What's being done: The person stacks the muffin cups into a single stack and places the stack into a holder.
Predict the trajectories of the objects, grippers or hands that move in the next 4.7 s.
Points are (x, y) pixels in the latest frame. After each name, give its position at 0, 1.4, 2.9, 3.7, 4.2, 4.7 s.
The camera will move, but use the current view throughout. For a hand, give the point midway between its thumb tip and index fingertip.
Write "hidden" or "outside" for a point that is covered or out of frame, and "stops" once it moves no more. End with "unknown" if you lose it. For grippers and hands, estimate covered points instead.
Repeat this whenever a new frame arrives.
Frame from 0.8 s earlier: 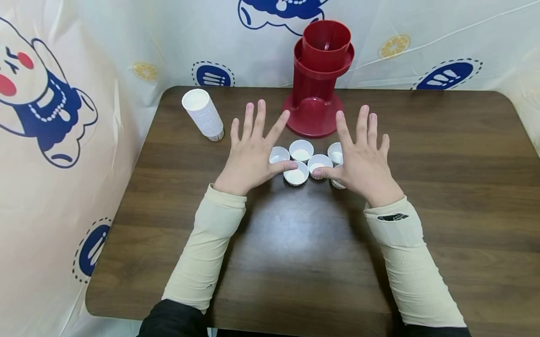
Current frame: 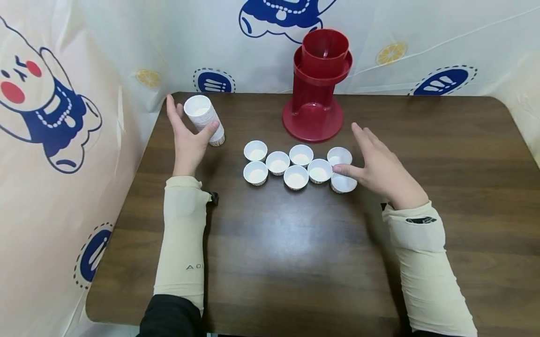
stack of white muffin cups: (204, 120) (204, 146) stops
white muffin cup: (343, 182) (345, 183) (342, 167) (296, 143) (260, 123) (224, 118)
left hand: (184, 108) (202, 144) (203, 145) (207, 145) stops
right hand: (336, 145) (338, 181) (332, 164) (285, 141) (249, 120) (216, 115)

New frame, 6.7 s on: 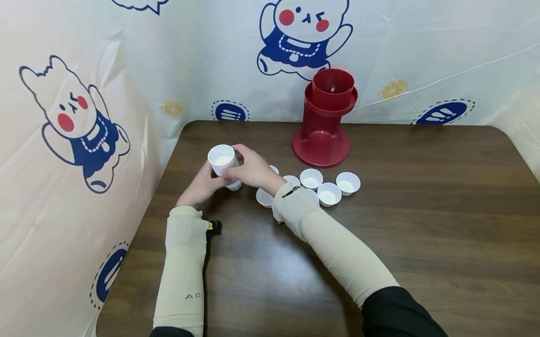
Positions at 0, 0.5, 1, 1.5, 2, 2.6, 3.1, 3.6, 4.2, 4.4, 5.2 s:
white muffin cup: (348, 183) (348, 183) (348, 183) (348, 183) (348, 183) (350, 185) (362, 177) (360, 171) (352, 164) (348, 161) (321, 155)
right hand: (218, 159) (250, 150) (312, 157) (348, 168) (345, 182) (340, 183) (350, 176) (346, 168) (338, 160) (334, 159) (309, 153)

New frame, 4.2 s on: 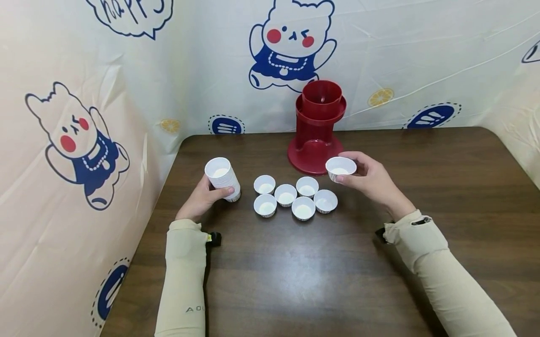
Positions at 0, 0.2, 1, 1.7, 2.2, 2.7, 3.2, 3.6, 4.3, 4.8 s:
white muffin cup: (341, 168) (336, 167) (310, 161) (274, 154) (251, 153) (231, 155) (222, 155) (212, 160) (214, 167) (215, 168)
right hand: (330, 166) (326, 165) (301, 160) (265, 154) (242, 151) (224, 153) (214, 156) (204, 159) (206, 166) (204, 165)

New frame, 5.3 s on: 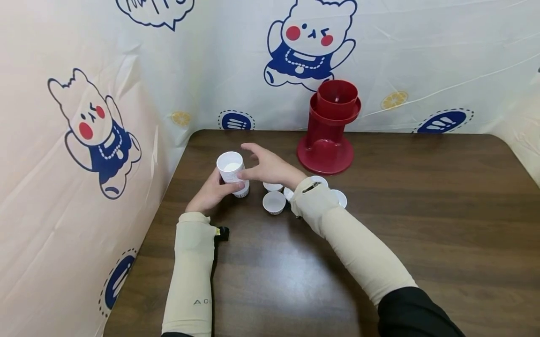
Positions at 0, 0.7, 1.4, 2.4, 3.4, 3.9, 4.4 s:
white muffin cup: (338, 199) (338, 199) (338, 199) (340, 201) (339, 187) (322, 183) (299, 173)
right hand: (232, 159) (316, 168) (329, 199) (328, 200) (324, 187) (307, 182) (285, 172)

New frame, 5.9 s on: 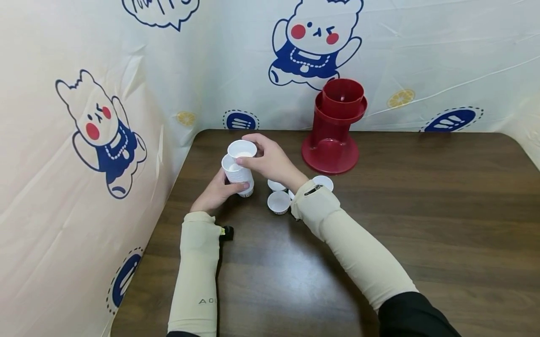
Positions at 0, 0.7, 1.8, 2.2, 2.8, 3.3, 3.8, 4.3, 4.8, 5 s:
white muffin cup: (322, 184) (322, 184) (322, 184) (322, 184) (322, 184) (322, 184) (322, 184) (322, 186) (322, 176) (321, 173)
right hand: (232, 149) (222, 153) (236, 162) (264, 156) (312, 160) (324, 181) (316, 184) (312, 184) (311, 177) (310, 173)

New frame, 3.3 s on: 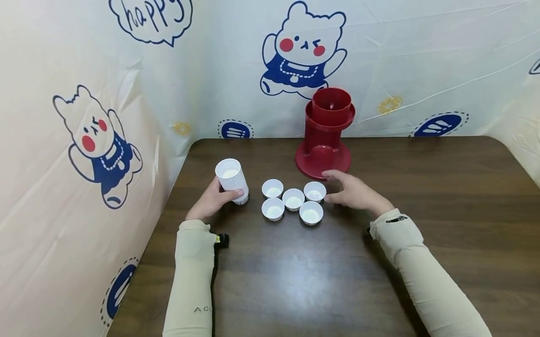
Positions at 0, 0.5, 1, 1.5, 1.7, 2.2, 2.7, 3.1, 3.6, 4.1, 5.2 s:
white muffin cup: (315, 192) (315, 192) (314, 191) (312, 182) (311, 178) (305, 173) (288, 166) (273, 161) (248, 157) (233, 157) (225, 167)
right hand: (316, 186) (309, 189) (305, 189) (303, 182) (302, 178) (296, 171) (280, 165) (263, 159) (240, 154) (226, 155) (217, 165)

